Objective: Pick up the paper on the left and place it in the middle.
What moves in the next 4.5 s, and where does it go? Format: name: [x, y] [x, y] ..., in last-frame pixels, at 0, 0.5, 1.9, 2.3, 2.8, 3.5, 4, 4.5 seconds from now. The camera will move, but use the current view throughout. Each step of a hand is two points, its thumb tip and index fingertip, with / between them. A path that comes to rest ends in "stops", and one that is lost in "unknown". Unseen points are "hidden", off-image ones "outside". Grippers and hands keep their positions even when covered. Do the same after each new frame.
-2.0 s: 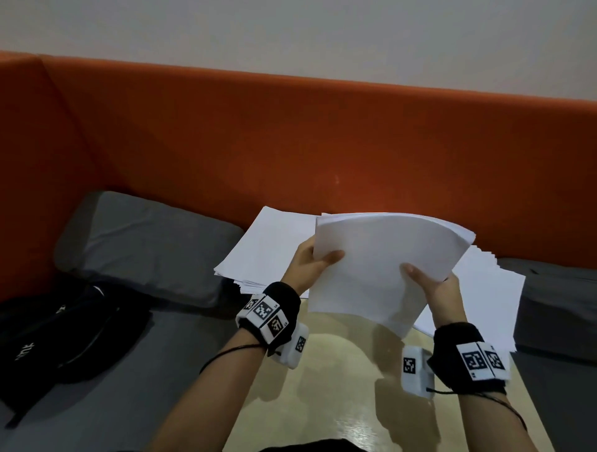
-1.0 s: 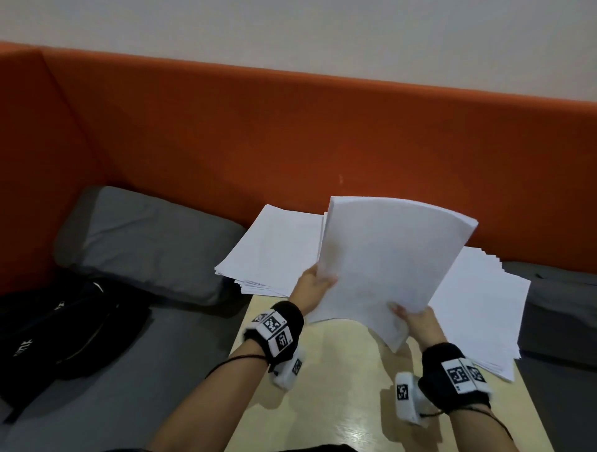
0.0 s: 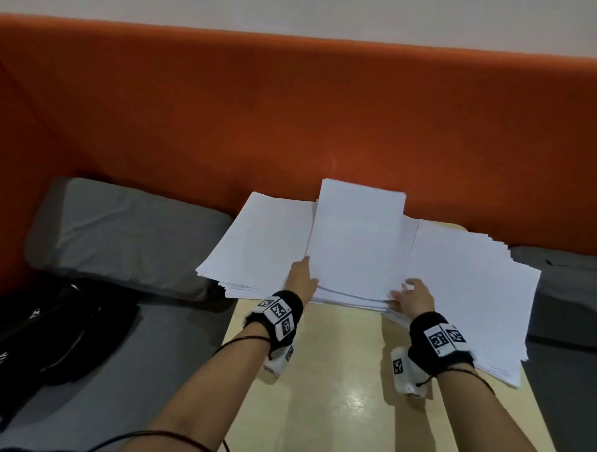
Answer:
loose pile of white paper: [474, 289] [474, 289] [480, 221] [489, 198] [376, 321] [372, 332] [372, 332] [366, 340]
thin bunch of white sheets: hidden hidden hidden hidden [453, 268] [451, 229] [392, 291] hidden
left hand: [315, 276]/[307, 254] [378, 299]/[377, 268] [385, 298]/[371, 275] [360, 208]/[399, 228] [346, 304]/[319, 278] [329, 313]/[311, 278] [320, 297]/[314, 281] [326, 335]/[303, 281]
right hand: [393, 291]/[404, 282] [459, 299]/[477, 297] [540, 255]/[535, 225] [525, 243]/[535, 222] [434, 330]/[456, 338] [501, 278]/[494, 254] [434, 329]/[438, 318] [394, 351]/[421, 336]

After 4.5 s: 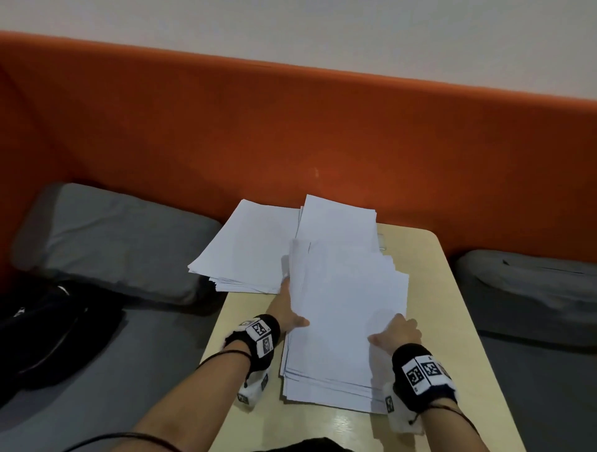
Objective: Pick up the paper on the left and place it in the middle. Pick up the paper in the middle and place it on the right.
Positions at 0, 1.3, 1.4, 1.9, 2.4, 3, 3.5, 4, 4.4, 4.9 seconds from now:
loose pile of white paper: [345, 322] [343, 315] [344, 318] [376, 231] [369, 274] [347, 325] [351, 325] [383, 232] [363, 262] [344, 321]
left hand: [309, 324]/[289, 276] [303, 293]/[307, 294] [304, 287]/[307, 289] [326, 248]/[321, 229] [310, 248]/[313, 247] [300, 297]/[298, 287] [322, 304]/[329, 290] [333, 252]/[330, 245] [326, 254]/[327, 246] [297, 297]/[293, 285]
right hand: [371, 336]/[395, 323] [388, 330]/[389, 325] [385, 330]/[388, 325] [394, 268]/[398, 255] [397, 285]/[401, 280] [386, 329]/[389, 326] [382, 328]/[388, 329] [402, 264]/[407, 253] [374, 282]/[377, 275] [392, 334]/[395, 332]

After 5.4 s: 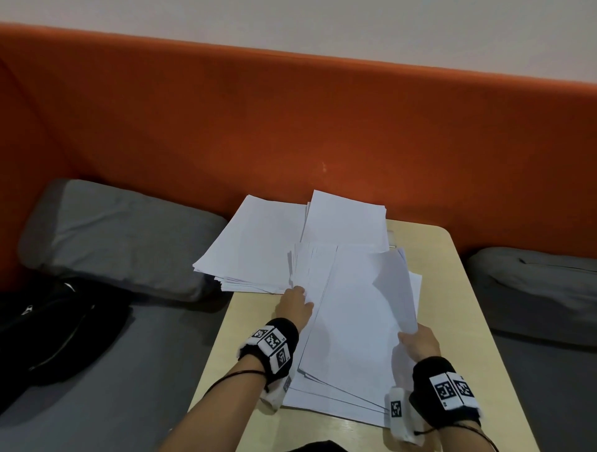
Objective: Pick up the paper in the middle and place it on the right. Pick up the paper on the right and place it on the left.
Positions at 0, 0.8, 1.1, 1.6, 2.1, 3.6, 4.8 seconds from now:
loose pile of white paper: [353, 323] [349, 321] [356, 308] [402, 236] [372, 269] [363, 332] [369, 313]
left hand: [308, 302]/[302, 292] [314, 300]/[311, 292] [319, 298]/[308, 269] [331, 239]/[331, 218] [325, 234]/[312, 211] [324, 308]/[323, 284] [309, 278]/[300, 254]
right hand: [403, 338]/[403, 336] [390, 328]/[391, 327] [388, 321]/[395, 307] [415, 269]/[416, 265] [395, 269]/[401, 262] [405, 335]/[402, 326] [403, 308]/[407, 301]

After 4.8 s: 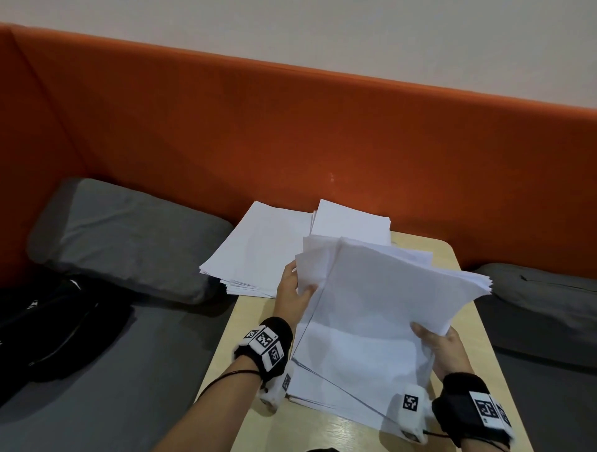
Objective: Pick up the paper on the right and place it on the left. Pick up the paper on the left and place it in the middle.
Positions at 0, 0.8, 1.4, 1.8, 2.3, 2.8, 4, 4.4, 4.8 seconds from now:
loose pile of white paper: [373, 322] [359, 339] [398, 262] [381, 268] [383, 266] [355, 340] [349, 333] [382, 286] [378, 292]
left hand: [315, 285]/[306, 261] [327, 318]/[324, 294] [343, 261]/[338, 238] [340, 240]/[334, 216] [337, 256]/[334, 247] [317, 308]/[305, 290] [320, 318]/[305, 290] [330, 270]/[331, 251] [350, 251]/[344, 227]
right hand: [407, 318]/[410, 311] [391, 343]/[397, 328] [418, 285]/[421, 272] [402, 270]/[410, 258] [387, 293]/[390, 286] [406, 344]/[399, 347] [383, 327]/[384, 318] [415, 295]/[416, 278] [411, 271]/[420, 259]

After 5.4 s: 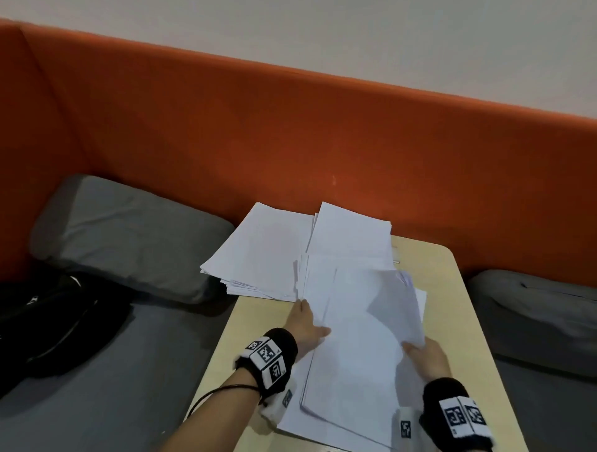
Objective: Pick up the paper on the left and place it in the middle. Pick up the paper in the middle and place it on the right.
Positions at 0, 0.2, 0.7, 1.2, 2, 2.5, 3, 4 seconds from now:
loose pile of white paper: [364, 349] [345, 355] [344, 354] [363, 330] [372, 293] [373, 299] [375, 293] [363, 347]
left hand: [329, 327]/[299, 300] [327, 343]/[299, 305] [323, 345]/[300, 305] [329, 318]/[315, 285] [329, 254]/[329, 248] [337, 243]/[331, 237] [332, 255]/[335, 256] [311, 320]/[311, 298]
right hand: [406, 346]/[409, 346] [381, 345]/[383, 344] [386, 341]/[389, 336] [395, 313]/[407, 297] [413, 276]/[417, 272] [424, 278]/[416, 260] [399, 281]/[408, 274] [412, 358]/[412, 357]

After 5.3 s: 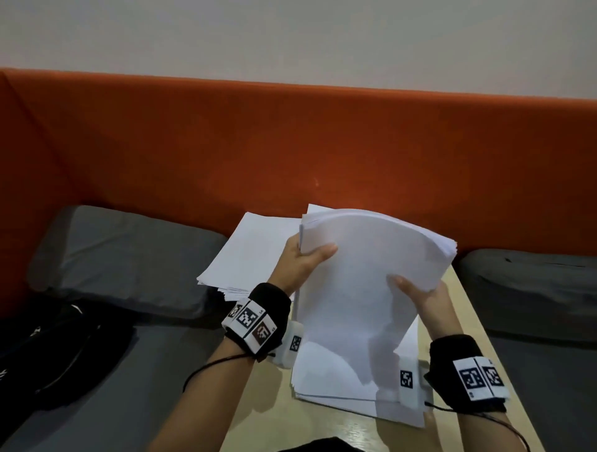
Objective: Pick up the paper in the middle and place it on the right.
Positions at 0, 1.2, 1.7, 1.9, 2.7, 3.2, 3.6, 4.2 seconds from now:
loose pile of white paper: [366, 284] [360, 335] [359, 336] [361, 337] [368, 334] [367, 332] [367, 332] [376, 330]
left hand: [332, 247]/[335, 237] [311, 310]/[301, 295] [310, 302]/[305, 286] [308, 301]/[311, 286] [317, 314]/[311, 293] [312, 312]/[302, 306] [316, 308]/[309, 295] [346, 321]/[337, 296]
right hand: [391, 276]/[396, 267] [406, 333]/[409, 334] [408, 336]/[408, 335] [408, 335]/[407, 336] [411, 326]/[411, 326] [412, 325]/[409, 323] [412, 326]/[409, 323] [398, 318]/[400, 315]

